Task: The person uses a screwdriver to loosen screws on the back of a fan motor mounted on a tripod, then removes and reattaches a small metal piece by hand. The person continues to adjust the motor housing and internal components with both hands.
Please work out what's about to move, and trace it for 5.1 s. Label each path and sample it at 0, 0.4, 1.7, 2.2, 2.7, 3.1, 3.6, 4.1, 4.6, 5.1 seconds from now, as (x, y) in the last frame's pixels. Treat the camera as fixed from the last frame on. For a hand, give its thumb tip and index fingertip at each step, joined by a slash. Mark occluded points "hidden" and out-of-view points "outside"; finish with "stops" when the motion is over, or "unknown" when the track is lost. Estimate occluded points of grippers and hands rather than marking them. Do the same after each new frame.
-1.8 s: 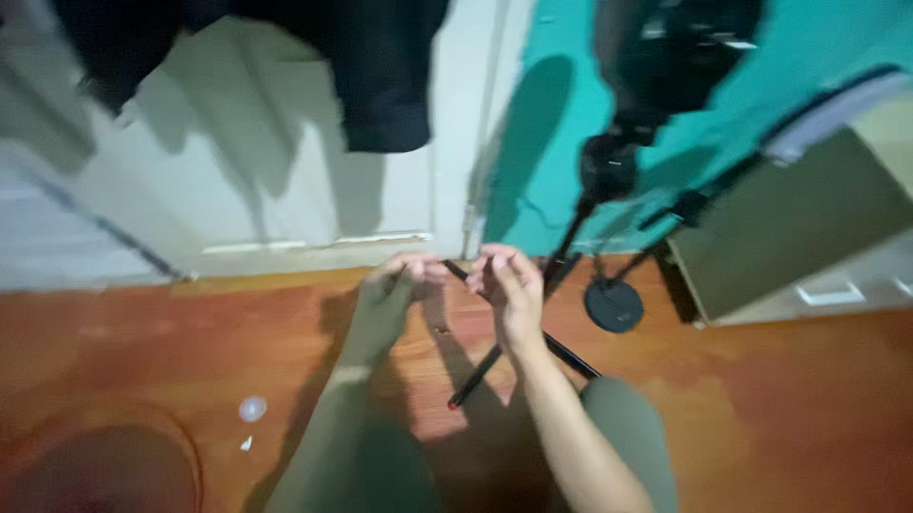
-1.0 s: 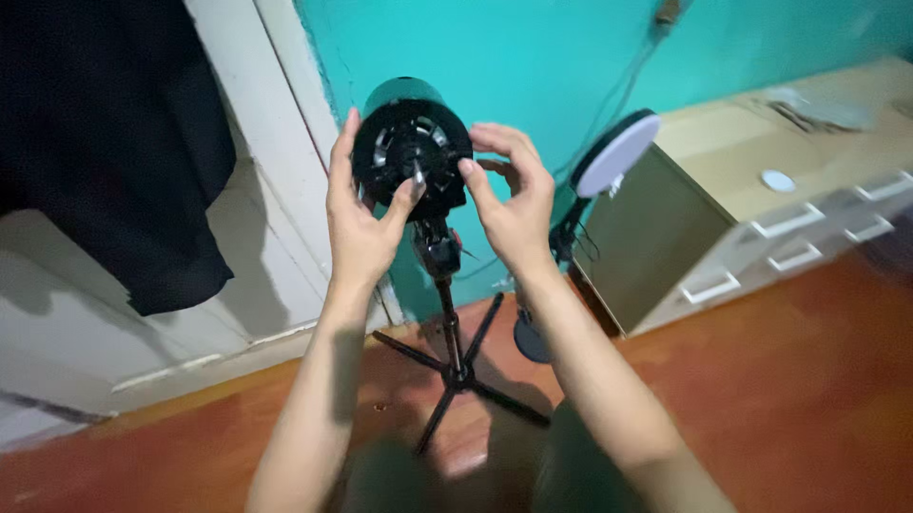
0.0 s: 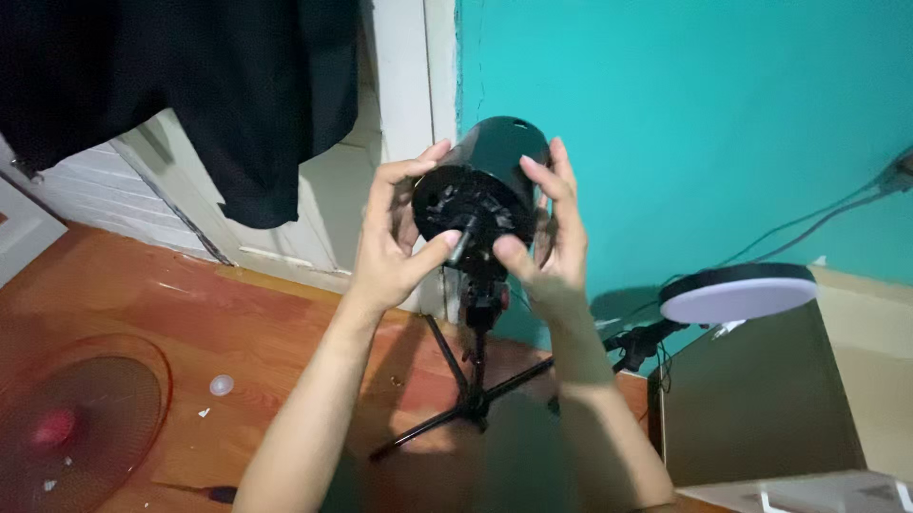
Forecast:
black fan motor on stand: (478, 197) (468, 211) (477, 219) (478, 215) (484, 220) (482, 216) (482, 218) (483, 217) (484, 219) (474, 221)
left hand: (453, 239)/(428, 167) (454, 246)/(426, 178) (460, 193)/(496, 144) (450, 161)/(491, 136) (474, 163)/(496, 145) (473, 166)/(498, 148) (476, 164)/(496, 146) (476, 163)/(493, 146) (480, 168)/(496, 147) (471, 190)/(483, 165)
right hand: (501, 246)/(527, 165) (499, 207)/(491, 179) (502, 221)/(520, 189) (505, 202)/(504, 174) (516, 222)/(497, 195) (506, 198)/(497, 180) (493, 204)/(497, 187) (501, 205)/(497, 188) (506, 205)/(494, 191) (499, 217)/(479, 190)

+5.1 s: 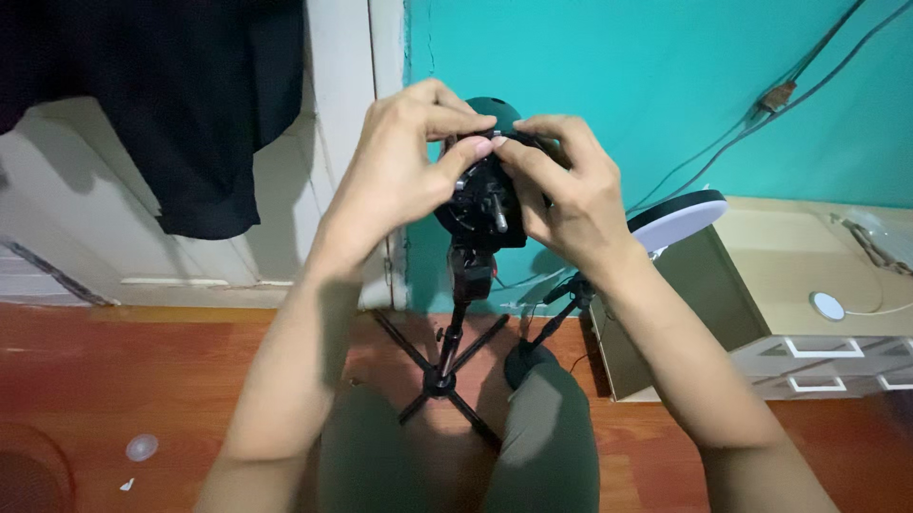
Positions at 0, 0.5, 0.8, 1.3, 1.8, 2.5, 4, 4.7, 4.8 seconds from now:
black fan motor on stand: (488, 174) (489, 176) (491, 177) (493, 177) (490, 178) (492, 181) (462, 155) (478, 155) (474, 160)
left hand: (487, 142)/(495, 117) (481, 152)/(475, 129) (480, 156)/(474, 137) (473, 153)/(475, 138) (490, 158)/(471, 131) (486, 170)/(476, 147) (381, 168)/(439, 144) (410, 182)/(419, 108) (408, 189)/(418, 107)
right hand: (512, 166)/(500, 139) (520, 174)/(502, 140) (517, 174)/(501, 145) (507, 167)/(522, 126) (504, 163)/(522, 143) (506, 167)/(521, 148) (454, 258)/(474, 217) (445, 242)/(477, 210) (442, 244)/(472, 217)

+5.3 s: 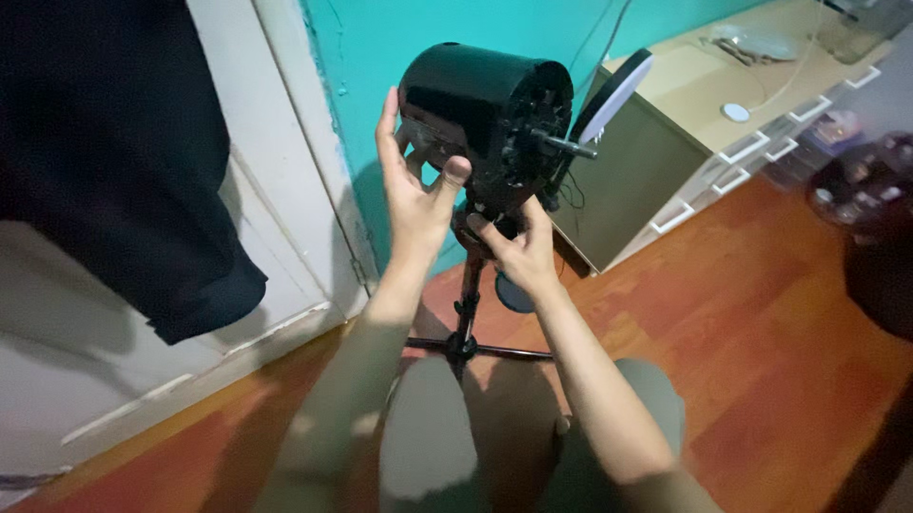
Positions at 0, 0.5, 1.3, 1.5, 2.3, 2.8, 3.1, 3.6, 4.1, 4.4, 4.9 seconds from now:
black fan motor on stand: (485, 121) (485, 125) (503, 145) (503, 145) (513, 144) (525, 147) (527, 150) (531, 160) (497, 153) (487, 150) (483, 143)
left hand: (468, 166)/(392, 91) (476, 177)/(390, 106) (531, 215)/(458, 139) (530, 227)/(517, 189) (512, 226)/(559, 127) (533, 216)/(560, 106) (532, 218)/(553, 105) (536, 231)/(537, 117) (508, 229)/(472, 200) (505, 228)/(480, 210) (501, 217)/(479, 204)
right hand: (475, 220)/(489, 187) (480, 232)/(493, 197) (627, 229)/(723, 158) (564, 243)/(722, 157) (534, 214)/(600, 165) (551, 216)/(606, 169) (543, 220)/(603, 177) (543, 222)/(612, 140) (514, 207)/(578, 131) (515, 205)/(580, 122) (508, 200)/(567, 122)

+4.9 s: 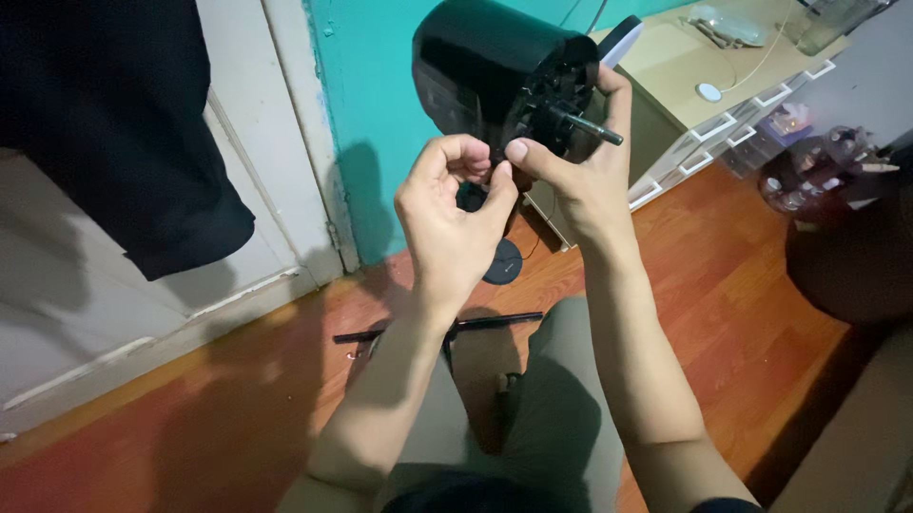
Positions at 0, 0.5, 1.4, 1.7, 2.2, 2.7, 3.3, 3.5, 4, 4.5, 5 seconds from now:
black fan motor on stand: (504, 81) (504, 84) (510, 80) (501, 85) (508, 83) (512, 86) (518, 89) (510, 90) (531, 90) (527, 90) (530, 99)
left hand: (508, 167)/(488, 151) (514, 170)/(493, 158) (509, 175)/(490, 160) (512, 174)/(499, 161) (498, 163)/(487, 154) (490, 167)/(455, 102) (507, 160)/(480, 60) (521, 161)/(491, 55) (545, 154)/(518, 52) (553, 151)/(517, 55) (526, 164)/(496, 55)
right hand: (516, 150)/(579, 74) (521, 152)/(581, 64) (513, 157)/(581, 71) (520, 154)/(573, 61) (516, 151)/(577, 64) (533, 143)/(592, 53) (488, 187)/(616, 62) (498, 171)/(608, 61) (538, 166)/(592, 85) (557, 165)/(585, 92) (520, 197)/(601, 114)

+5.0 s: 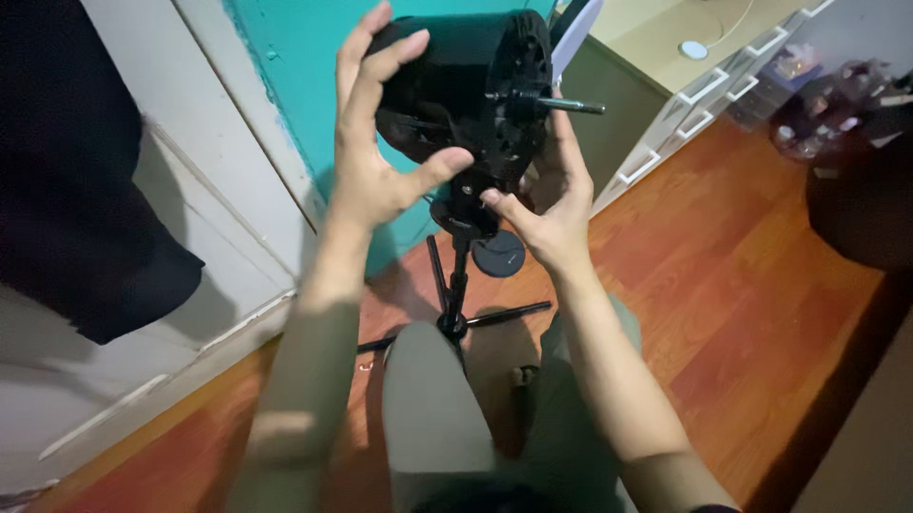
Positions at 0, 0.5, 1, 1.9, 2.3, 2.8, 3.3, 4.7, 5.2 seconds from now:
black fan motor on stand: (459, 91) (458, 96) (450, 101) (445, 94) (440, 93) (438, 94) (446, 94) (425, 94) (425, 88)
left hand: (474, 159)/(417, 49) (472, 177)/(361, 69) (493, 186)/(357, 80) (461, 177)/(429, 117) (455, 171)/(430, 125) (449, 176)/(418, 122) (463, 176)/(423, 106) (470, 172)/(449, 164) (450, 167)/(442, 159)
right hand: (480, 193)/(554, 90) (492, 192)/(549, 110) (495, 185)/(542, 116) (509, 188)/(533, 139) (508, 189)/(534, 135) (498, 178)/(540, 135) (495, 166)/(542, 146) (465, 178)/(479, 151) (473, 155)/(482, 134)

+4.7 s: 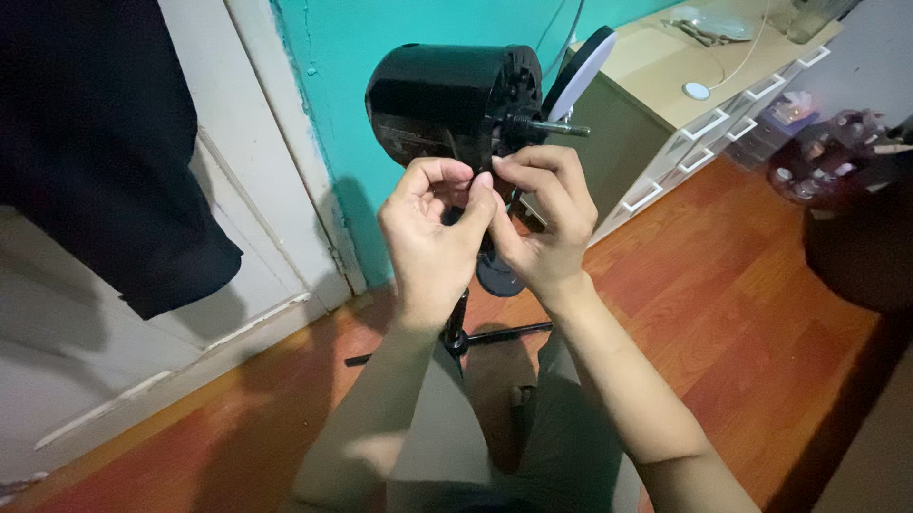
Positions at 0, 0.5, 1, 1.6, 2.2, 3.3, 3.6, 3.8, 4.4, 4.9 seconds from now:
black fan motor on stand: (456, 111) (458, 106) (475, 112) (484, 117) (484, 120) (454, 113) (456, 108) (457, 107) (460, 106) (467, 107)
left hand: (491, 183)/(472, 175) (473, 177)/(467, 169) (524, 200)/(498, 66) (517, 184)/(511, 66) (526, 184)/(507, 74) (476, 192)/(481, 172) (498, 188)/(478, 174) (496, 186)/(475, 172) (494, 187)/(473, 169) (478, 167)/(454, 100)
right hand: (486, 187)/(501, 164) (495, 167)/(505, 149) (504, 168)/(531, 159) (510, 177)/(569, 88) (509, 181)/(567, 98) (477, 203)/(540, 93) (479, 192)/(544, 86) (479, 192)/(545, 87) (484, 187)/(540, 100) (497, 183)/(542, 104)

